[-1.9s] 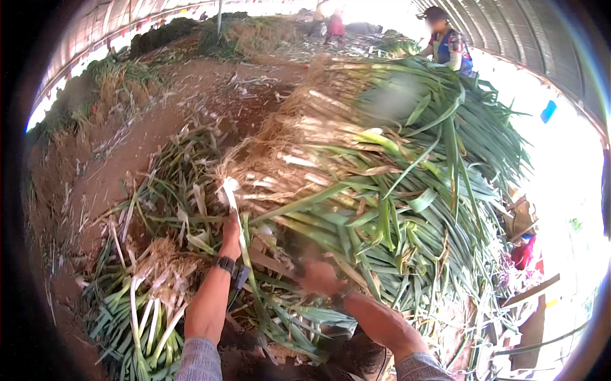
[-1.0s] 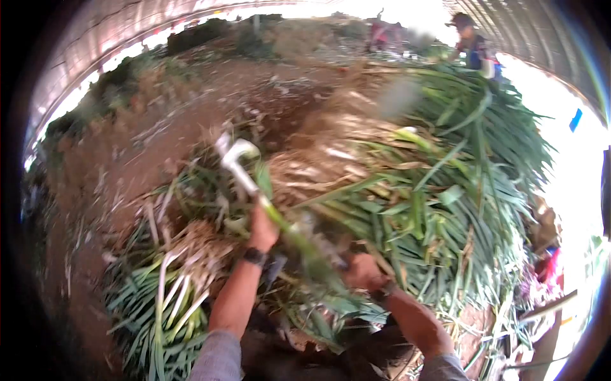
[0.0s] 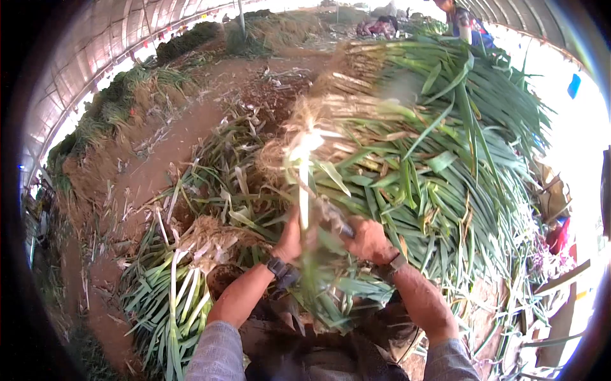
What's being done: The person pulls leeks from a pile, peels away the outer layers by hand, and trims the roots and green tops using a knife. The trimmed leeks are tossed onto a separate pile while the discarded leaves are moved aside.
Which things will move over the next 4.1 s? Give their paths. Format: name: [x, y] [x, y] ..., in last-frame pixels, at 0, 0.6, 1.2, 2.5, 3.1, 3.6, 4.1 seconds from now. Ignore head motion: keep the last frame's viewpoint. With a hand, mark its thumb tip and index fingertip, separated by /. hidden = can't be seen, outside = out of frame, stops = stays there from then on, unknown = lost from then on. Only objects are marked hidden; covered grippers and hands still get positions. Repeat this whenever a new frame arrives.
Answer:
dark-handled trimming tool: [332, 217] [365, 227] [372, 224] [379, 240] [362, 243] [329, 230] [368, 236]
slender leek with bushy roots: [305, 219] [155, 191] [180, 270] stops
slender leek with long leaves: hidden hidden hidden [332, 214] [324, 213] [315, 212] [328, 211]
left hand: [294, 201]/[315, 216] [159, 172]/[157, 179] [322, 185]/[316, 189] [305, 193]/[301, 204] [311, 209]/[310, 212] [329, 227]/[329, 220] [320, 206]/[327, 206]
right hand: [343, 234]/[347, 220] [377, 247]/[389, 242] [377, 240]/[389, 238] [389, 251]/[399, 248] [374, 252]/[384, 250] [337, 241]/[349, 234] [375, 249]/[388, 249]

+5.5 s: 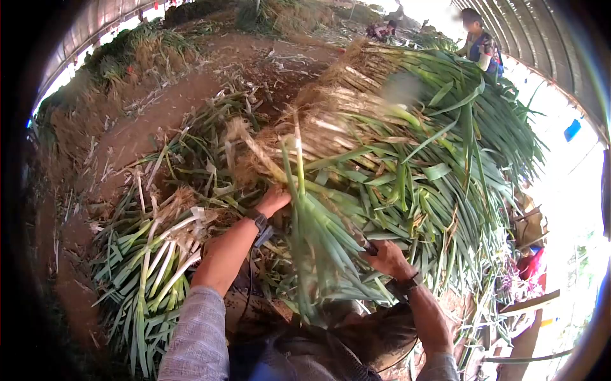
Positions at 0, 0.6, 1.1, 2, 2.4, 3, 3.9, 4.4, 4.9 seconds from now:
dark-handled trimming tool: [355, 233] [352, 229] [355, 202] [360, 196] [342, 206] [332, 205] [341, 214] [339, 222] [354, 225]
slender leek with long leaves: [302, 193] [291, 177] [318, 174] [315, 193] [304, 194] [290, 199] [164, 237] stops
thick leek with long leaves: hidden hidden hidden hidden hidden hidden [270, 190] [291, 192] [316, 209]
left hand: [296, 183]/[292, 188] [292, 158]/[287, 161] [319, 161]/[325, 161] [309, 160]/[317, 167] [290, 161]/[303, 183] [279, 158]/[287, 187] [192, 173]/[191, 182] [295, 196]/[293, 200] [311, 202]/[311, 200]
right hand: [362, 253]/[369, 248] [358, 244]/[364, 240] [362, 225]/[369, 225] [363, 218]/[369, 223] [352, 222]/[360, 223] [340, 220]/[349, 217] [346, 231]/[356, 227] [344, 235]/[352, 232] [360, 237]/[367, 236]

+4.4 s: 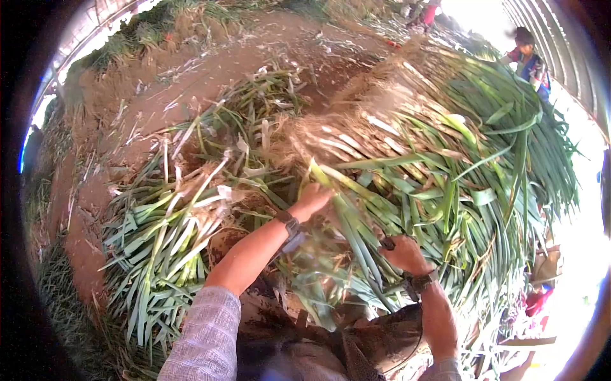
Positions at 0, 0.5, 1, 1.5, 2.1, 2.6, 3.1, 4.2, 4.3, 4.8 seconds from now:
dark-handled trimming tool: [375, 231] [391, 238] [379, 240] [354, 216] [385, 247] [377, 246] [358, 224] [381, 257] [382, 256] [384, 262]
thick leek with long leaves: [331, 190] [354, 214] [360, 236] [353, 228] [349, 218] [362, 241] [352, 238] [340, 207] stops
left hand: [334, 195]/[331, 198] [350, 204]/[349, 200] [354, 224]/[354, 222] [355, 240]/[356, 227] [332, 192]/[344, 198] [356, 228]/[360, 231] [355, 231]/[359, 236] [327, 177]/[327, 183] stops
right hand: [379, 247]/[386, 244] [395, 253]/[402, 251] [382, 252]/[390, 249] [353, 224]/[366, 222] [390, 261]/[396, 256] [385, 258]/[392, 255] [361, 238]/[371, 236] [389, 269]/[396, 262] [388, 266]/[397, 263] [391, 271]/[399, 270]

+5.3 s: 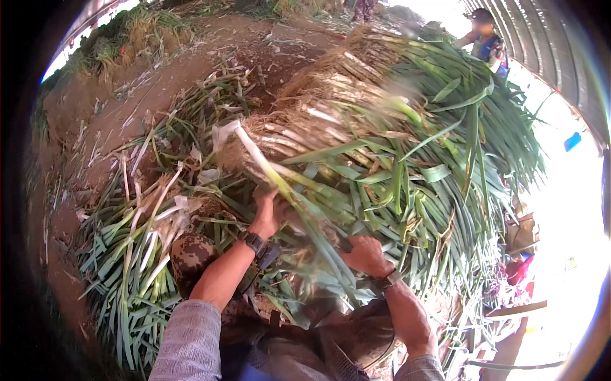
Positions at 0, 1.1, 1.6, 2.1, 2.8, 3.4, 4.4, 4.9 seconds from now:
dark-handled trimming tool: [331, 235] [346, 241] [349, 239] [335, 227] [325, 232] [321, 220] [322, 216] [331, 228]
thick leek with long leaves: [289, 195] [310, 193] [315, 227] [311, 222] [266, 209] [70, 171] [122, 250] [122, 250]
thin white-stemmed leek: hidden hidden hidden hidden hidden hidden [290, 189] [282, 199]
left hand: [273, 180]/[287, 183] [299, 189]/[315, 193] [293, 192]/[303, 190] [300, 202]/[302, 200] [208, 160]/[227, 170] [61, 92]/[63, 101] [249, 148]/[251, 150] [239, 151]/[242, 155]
right hand: [339, 246]/[349, 245] [357, 258]/[361, 246] [356, 257]/[360, 247] [340, 245]/[348, 235] [335, 247]/[338, 235] [331, 234]/[342, 233] [327, 227]/[336, 229] [338, 241]/[348, 238]

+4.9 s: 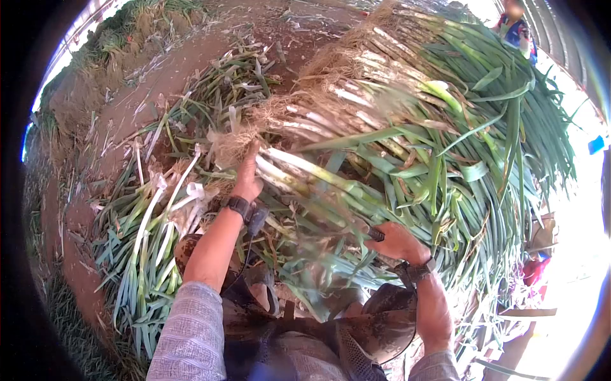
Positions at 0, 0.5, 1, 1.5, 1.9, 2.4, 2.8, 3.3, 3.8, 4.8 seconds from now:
dark-handled trimming tool: [360, 226] [372, 243] [377, 265] [359, 244] [329, 221] [320, 222] [350, 234] [379, 256] [361, 247] [350, 235]
thin white-stemmed leek: [307, 191] [312, 204] [313, 207] [315, 207] [302, 201] [298, 204] [299, 199] [301, 200] [307, 206] [305, 206]
left hand: [257, 139]/[262, 141] [262, 166]/[271, 171] [308, 212]/[310, 214] [269, 176]/[272, 176] [269, 180]/[277, 177] [289, 198]/[299, 192] [264, 169]/[268, 169] [271, 166]/[268, 166] [279, 169]/[272, 168] [267, 163]/[272, 174]
right hand: [367, 241]/[377, 236] [379, 257]/[391, 252] [390, 274]/[399, 269] [369, 253]/[380, 248] [340, 234]/[349, 227] [331, 233]/[341, 225] [359, 245]/[369, 238] [388, 265]/[395, 256] [370, 256]/[378, 250] [364, 246]/[370, 238]

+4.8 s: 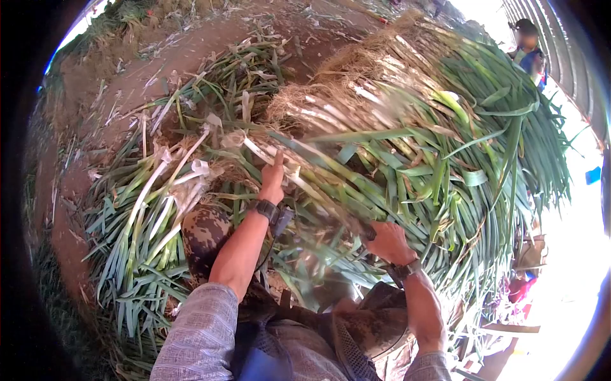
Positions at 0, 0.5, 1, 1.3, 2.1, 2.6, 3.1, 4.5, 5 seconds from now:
dark-handled trimming tool: [353, 225] [331, 206] [330, 208] [339, 229] [365, 244] [357, 258] [353, 256] [350, 253] [356, 251]
thin white-stemmed leek: [311, 193] [306, 187] [307, 194] [272, 189] [104, 196] hidden hidden hidden hidden
leek with dirty stem and long roots: hidden hidden hidden hidden hidden [302, 238] [297, 230] [298, 217] [275, 184]
left hand: [281, 146]/[282, 159] [264, 159]/[285, 158] [299, 181]/[317, 182] [227, 146]/[242, 146] [118, 115]/[128, 107] [294, 237]/[295, 234] [300, 234]/[300, 233] [303, 217]/[303, 214] [282, 185]/[287, 180]
right hand: [367, 236]/[372, 230] [337, 216]/[347, 210] [337, 218]/[345, 210] [351, 243]/[358, 235] [370, 244]/[378, 240] [370, 268]/[378, 268] [361, 266]/[372, 266] [359, 262]/[369, 262] [362, 264]/[368, 255]

